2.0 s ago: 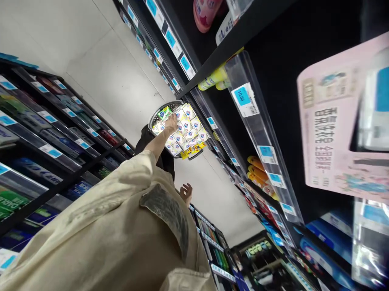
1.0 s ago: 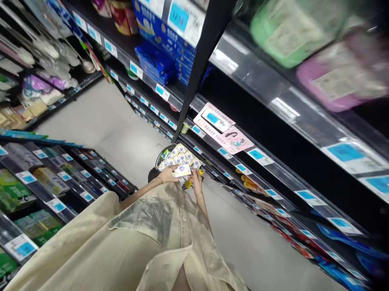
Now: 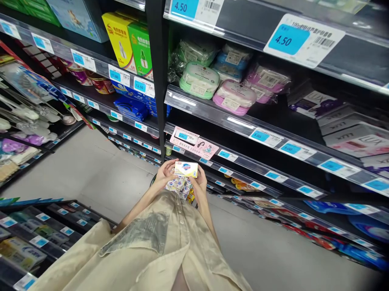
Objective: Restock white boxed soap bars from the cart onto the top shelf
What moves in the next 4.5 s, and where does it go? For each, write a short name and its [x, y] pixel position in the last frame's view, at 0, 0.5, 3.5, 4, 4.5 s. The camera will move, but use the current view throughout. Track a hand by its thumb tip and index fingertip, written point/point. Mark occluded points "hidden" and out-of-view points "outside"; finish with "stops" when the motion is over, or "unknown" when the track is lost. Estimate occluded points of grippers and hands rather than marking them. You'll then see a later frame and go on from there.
white and yellow soap box: [186, 169] [172, 174] outside outside outside
left hand: [178, 177]/[175, 161] [181, 186]/[183, 166] unknown
right hand: [189, 176]/[196, 164] [176, 184]/[178, 178] outside outside outside

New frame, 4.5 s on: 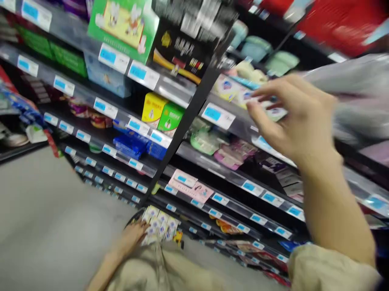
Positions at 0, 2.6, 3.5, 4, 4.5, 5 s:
white and yellow soap box: hidden [153, 259] [163, 271] [181, 284] [186, 236] [189, 233]
left hand: [143, 232]/[150, 229] [154, 255]/[142, 249] [165, 287]/[162, 262] outside/[182, 268] [182, 246]/[181, 226] [180, 239]/[178, 219]

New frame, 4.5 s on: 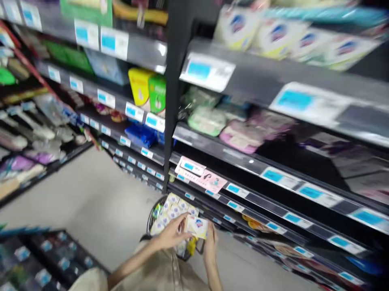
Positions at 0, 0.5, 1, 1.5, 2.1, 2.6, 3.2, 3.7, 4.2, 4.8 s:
white and yellow soap box: [196, 226] [198, 227] [203, 235] [197, 220] [202, 208] [201, 203] [191, 203] [183, 204] stops
left hand: [190, 236]/[191, 216] [185, 228]/[187, 208] [188, 235]/[190, 213] [183, 226]/[184, 203] [192, 214]/[189, 194] [192, 209]/[188, 192] [195, 214]/[191, 193] [191, 219]/[192, 194] [191, 218]/[192, 194] [188, 215]/[190, 196]
right hand: [208, 223]/[202, 221] [216, 225]/[206, 218] [219, 234]/[210, 227] [213, 216]/[205, 210] [218, 204]/[209, 200] [210, 207]/[216, 194] [184, 214]/[199, 192] [186, 219]/[198, 199] [188, 215]/[199, 199] [187, 215]/[198, 199]

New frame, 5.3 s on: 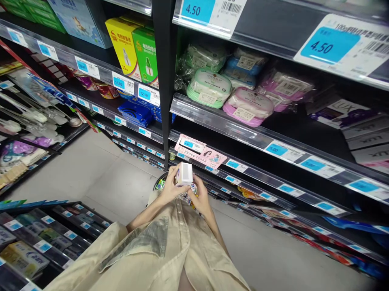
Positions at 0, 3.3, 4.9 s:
white and yellow soap box: [185, 174] outside outside
right hand: [187, 188]/[188, 175] [279, 26]/outside unknown

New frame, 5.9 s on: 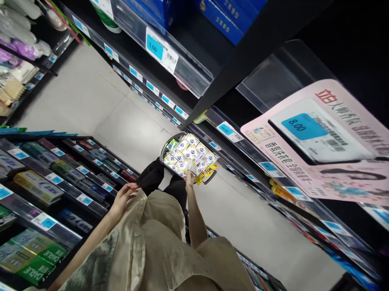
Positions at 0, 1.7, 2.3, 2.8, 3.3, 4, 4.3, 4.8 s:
white and yellow soap box: hidden [84, 176] hidden hidden hidden hidden hidden [144, 237]
white and yellow soap box: hidden [179, 165] [225, 190] [314, 231] [309, 221] [304, 238] [348, 285] [333, 282]
left hand: [137, 187]/[136, 185] [130, 176]/[129, 164] [167, 167]/[167, 149] [156, 152]/[153, 141] [167, 150]/[166, 136] [166, 150]/[164, 137] [165, 152]/[162, 140] [166, 153]/[161, 140]

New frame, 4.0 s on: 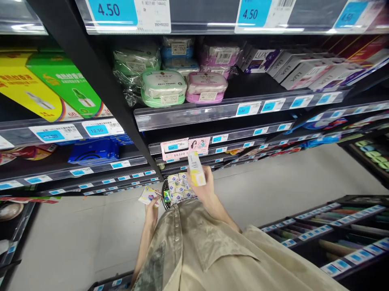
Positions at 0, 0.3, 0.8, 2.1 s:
white and yellow soap box: [196, 169] [207, 168] [207, 171] [202, 168]
right hand: [197, 166]/[194, 167] [202, 172]/[204, 166] [201, 175]/[204, 171] [198, 170]/[200, 169]

